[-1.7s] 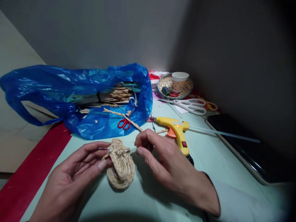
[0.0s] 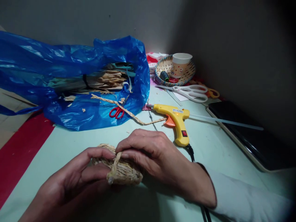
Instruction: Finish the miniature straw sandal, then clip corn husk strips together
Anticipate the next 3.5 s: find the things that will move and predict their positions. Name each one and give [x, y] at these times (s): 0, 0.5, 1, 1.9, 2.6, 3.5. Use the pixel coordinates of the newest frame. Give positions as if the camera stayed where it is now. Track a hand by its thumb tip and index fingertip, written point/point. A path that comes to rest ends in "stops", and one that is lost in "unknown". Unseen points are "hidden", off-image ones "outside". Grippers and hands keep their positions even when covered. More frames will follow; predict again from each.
miniature woven straw sandal: [118, 166] [118, 166] [112, 173] [113, 160] [116, 157] [113, 149]
right hand: [122, 154]/[115, 157] [122, 152]/[112, 156] [115, 159]/[107, 164] [118, 161]/[117, 158] [118, 163]/[113, 149] [126, 152]/[132, 158]

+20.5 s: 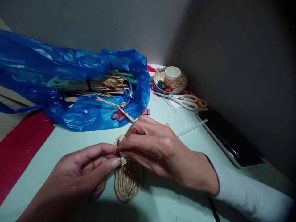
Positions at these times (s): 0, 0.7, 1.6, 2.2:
miniature woven straw sandal: [127, 173] [128, 172] [108, 160] [110, 158]
left hand: [125, 165]/[123, 152] [126, 157]/[120, 153] [97, 144]/[97, 137] [101, 152]/[100, 135]
right hand: [123, 154]/[119, 154] [125, 152]/[123, 152] [136, 129]/[129, 135] [125, 146]/[121, 143]

